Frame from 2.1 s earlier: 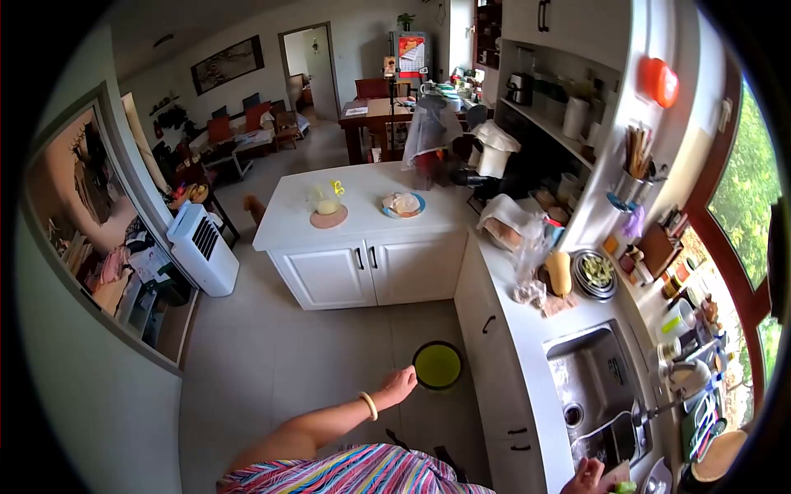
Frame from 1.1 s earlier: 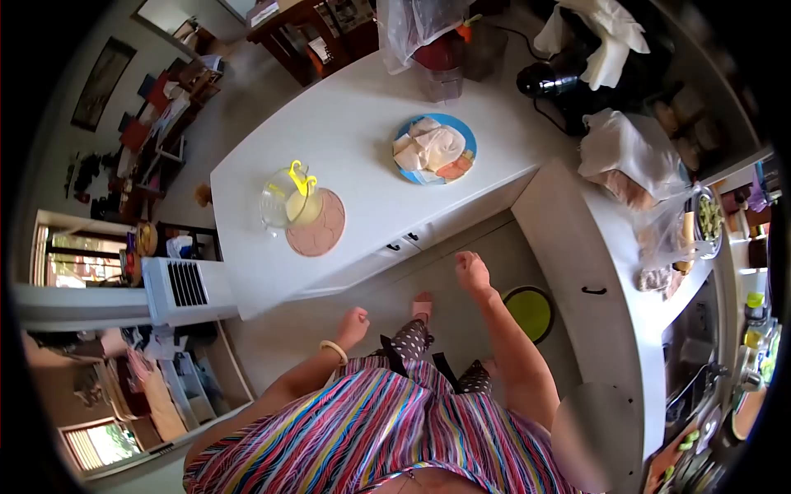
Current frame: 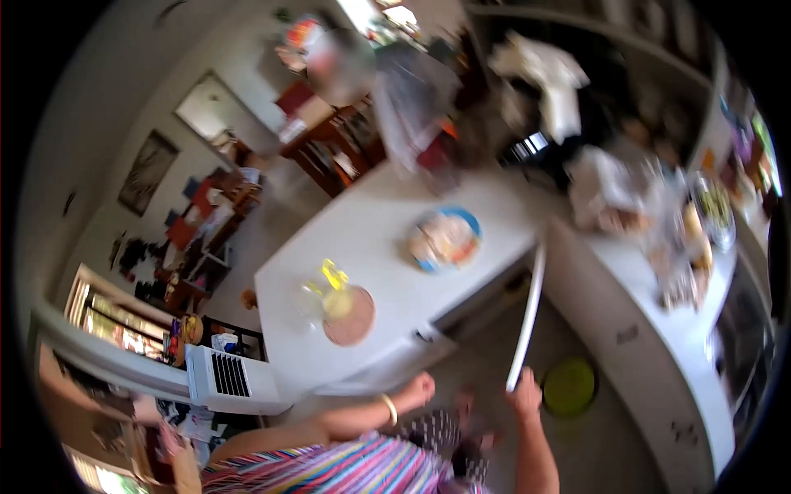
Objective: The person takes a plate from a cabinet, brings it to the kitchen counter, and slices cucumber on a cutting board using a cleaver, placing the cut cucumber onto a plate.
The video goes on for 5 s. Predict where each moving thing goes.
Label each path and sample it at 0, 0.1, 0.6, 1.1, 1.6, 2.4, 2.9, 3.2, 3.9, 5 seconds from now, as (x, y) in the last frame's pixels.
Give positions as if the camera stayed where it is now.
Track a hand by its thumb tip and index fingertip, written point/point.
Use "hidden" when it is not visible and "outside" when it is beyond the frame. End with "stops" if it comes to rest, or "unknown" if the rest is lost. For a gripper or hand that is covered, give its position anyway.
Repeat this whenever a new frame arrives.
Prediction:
white cabinet door with black handle: (529, 315) (532, 311) (530, 312) (525, 322) (532, 319) (538, 295) (500, 299) stops
round white plate: hidden hidden (508, 245) (502, 241) (514, 263) (430, 387) (460, 371) (492, 380) (545, 447) (547, 414)
clear measuring jug with yellow top: (329, 294) (329, 294) (329, 294) (329, 294) (329, 294) (329, 294) (329, 294) (336, 290) (388, 189) (390, 186)
round pink trivet: (349, 315) (349, 315) (349, 315) (349, 315) (349, 315) (349, 315) (349, 315) (349, 315) (349, 315) (322, 238)
left hand: (434, 391)/(431, 389) (447, 377)/(446, 375) (472, 276)/(472, 282) (479, 238)/(479, 237) (489, 266)/(492, 268) (406, 400)/(406, 408) (302, 302)/(294, 297) (319, 292)/(322, 300) (377, 199)/(378, 205) (310, 243)/(306, 242)
right hand: (506, 383)/(521, 373) (516, 385)/(532, 373) (531, 384)/(549, 377) (534, 381)/(550, 376) (536, 385)/(549, 375) (511, 390)/(499, 399) (459, 411)/(470, 408) (480, 423)/(491, 421) (507, 482)/(512, 479) (519, 455)/(523, 455)

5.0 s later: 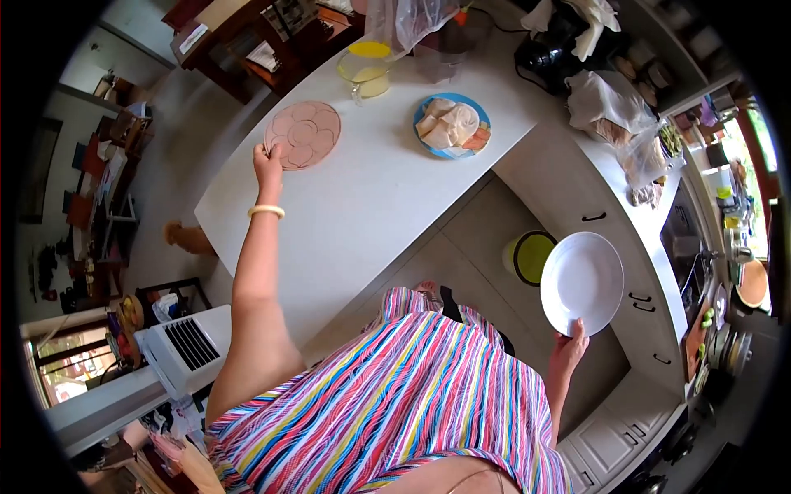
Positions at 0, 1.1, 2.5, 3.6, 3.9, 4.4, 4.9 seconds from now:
round white plate: (582, 284) (596, 305) (608, 311) (671, 404) (694, 377) (717, 324) (730, 313)
blue plate with food: (452, 126) (315, 144) (312, 143) (393, 156) stops
left hand: (280, 145)/(272, 146) (308, 172)/(308, 180) (302, 138)/(297, 133) (666, 390)/(663, 386) (687, 362)/(684, 360) (709, 316)/(706, 316) (722, 310)/(721, 310)
right hand: (581, 320)/(577, 320) (589, 340)/(584, 338) (597, 347)/(590, 341) (652, 416)/(647, 414) (682, 399)/(675, 391) (697, 377)/(697, 375) (713, 334)/(716, 330)

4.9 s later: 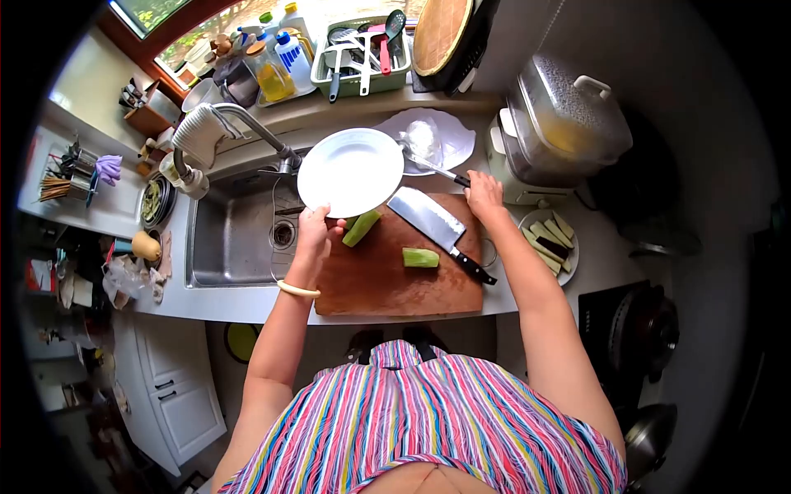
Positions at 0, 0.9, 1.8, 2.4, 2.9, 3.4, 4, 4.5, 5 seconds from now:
round white plate: (350, 173) (391, 135) stops
metal ladle with black handle: (435, 167) (452, 166) stops
cleaver with black handle: (433, 224) (430, 220) (464, 249) (421, 240) (440, 233) (437, 232) (431, 223) (430, 230) (429, 237)
peeled cucumber piece: (420, 258) (420, 258) (393, 263) (388, 267) stops
left hand: (326, 203)/(334, 200) (376, 152)/(382, 161) (401, 264)/(384, 254) (355, 277)/(350, 276) unknown
right hand: (469, 188)/(472, 173) (460, 260)/(461, 247) (470, 281)/(472, 290) (431, 280)/(435, 273) (452, 267)/(456, 261) (456, 259)/(452, 254) (446, 259)/(447, 253) (446, 264)/(450, 262) (440, 277)/(444, 269)

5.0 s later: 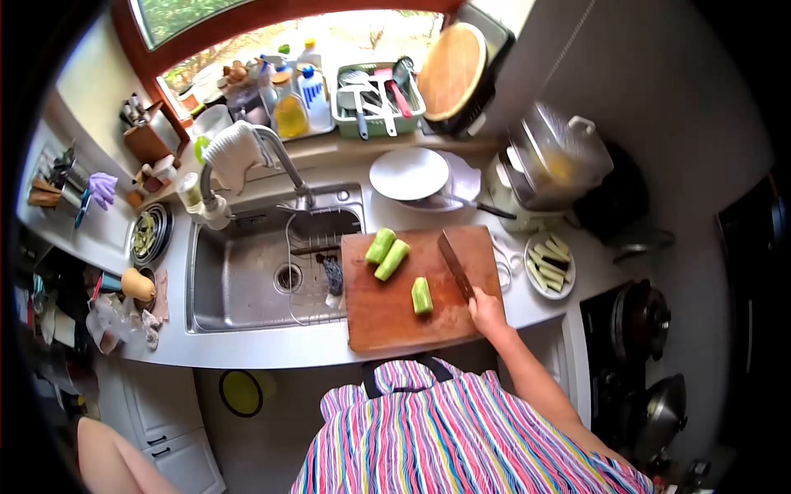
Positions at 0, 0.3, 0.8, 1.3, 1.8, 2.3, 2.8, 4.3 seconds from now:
cleaver with black handle: (455, 266) (459, 274) (478, 270) (465, 281) (473, 278) (461, 277) stops
peeled cucumber piece: (421, 296) (421, 296) (448, 290) (456, 284) stops
left hand: (117, 358)/(117, 350) (250, 288)/(245, 273) (446, 301)/(447, 280) (453, 288)/(455, 278) stops
right hand: (470, 299)/(471, 292) (478, 306)/(478, 295) (504, 297)/(500, 286) (497, 304)/(492, 296) (510, 302)/(511, 300) (491, 298)/(494, 297) stops

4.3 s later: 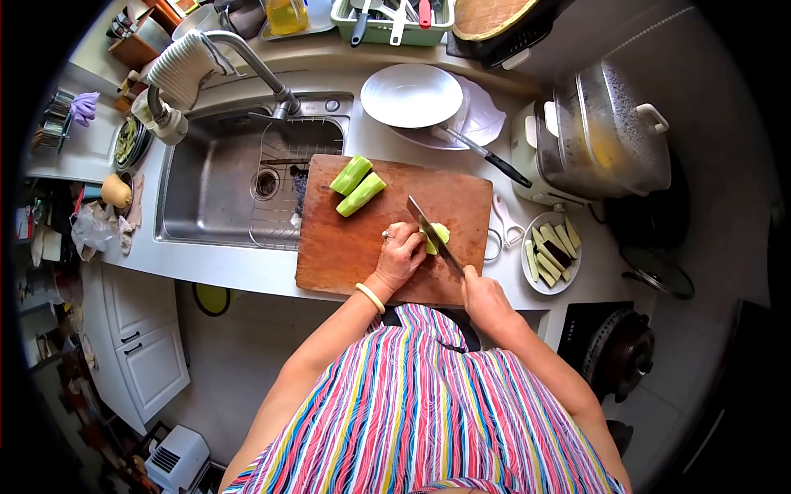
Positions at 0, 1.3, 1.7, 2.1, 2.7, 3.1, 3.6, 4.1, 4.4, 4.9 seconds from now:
cleaver with black handle: (435, 237) (430, 233) (427, 238) (437, 247) (430, 239) (422, 235) (426, 239) (431, 245) (417, 234) (423, 241)
right hand: (464, 282)/(470, 280) (457, 277)/(463, 274) (452, 280)/(458, 277) (464, 288)/(471, 287) (457, 283)/(464, 282) (443, 274)/(449, 272) (450, 281)/(456, 279) (460, 287)/(467, 285) (440, 273)/(447, 273) (448, 280)/(455, 279)

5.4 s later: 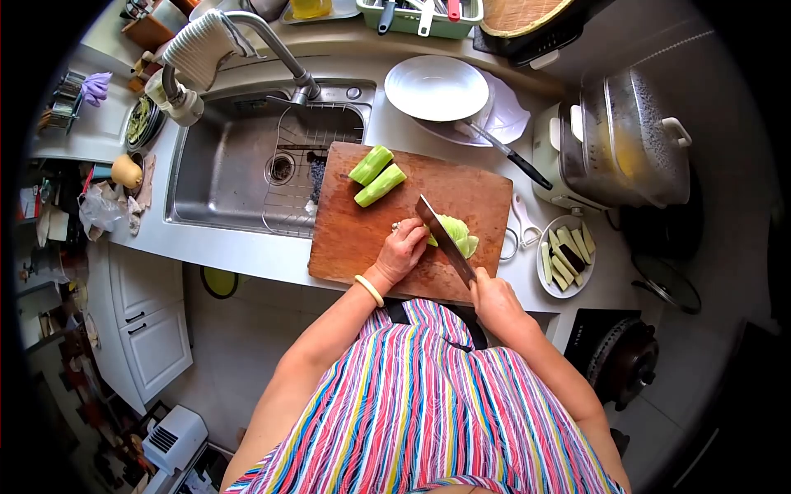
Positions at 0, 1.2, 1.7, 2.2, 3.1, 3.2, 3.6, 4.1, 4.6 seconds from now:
cleaver with black handle: (446, 241) (434, 232) (438, 236) (439, 234) (443, 235) (442, 237) (437, 238) (436, 231) (432, 232)
right hand: (472, 283)/(479, 282) (456, 272)/(463, 270) (459, 279)/(467, 278) (463, 276)/(470, 275) (465, 280)/(471, 278) (466, 280)/(471, 279) (457, 278)/(464, 277) stops

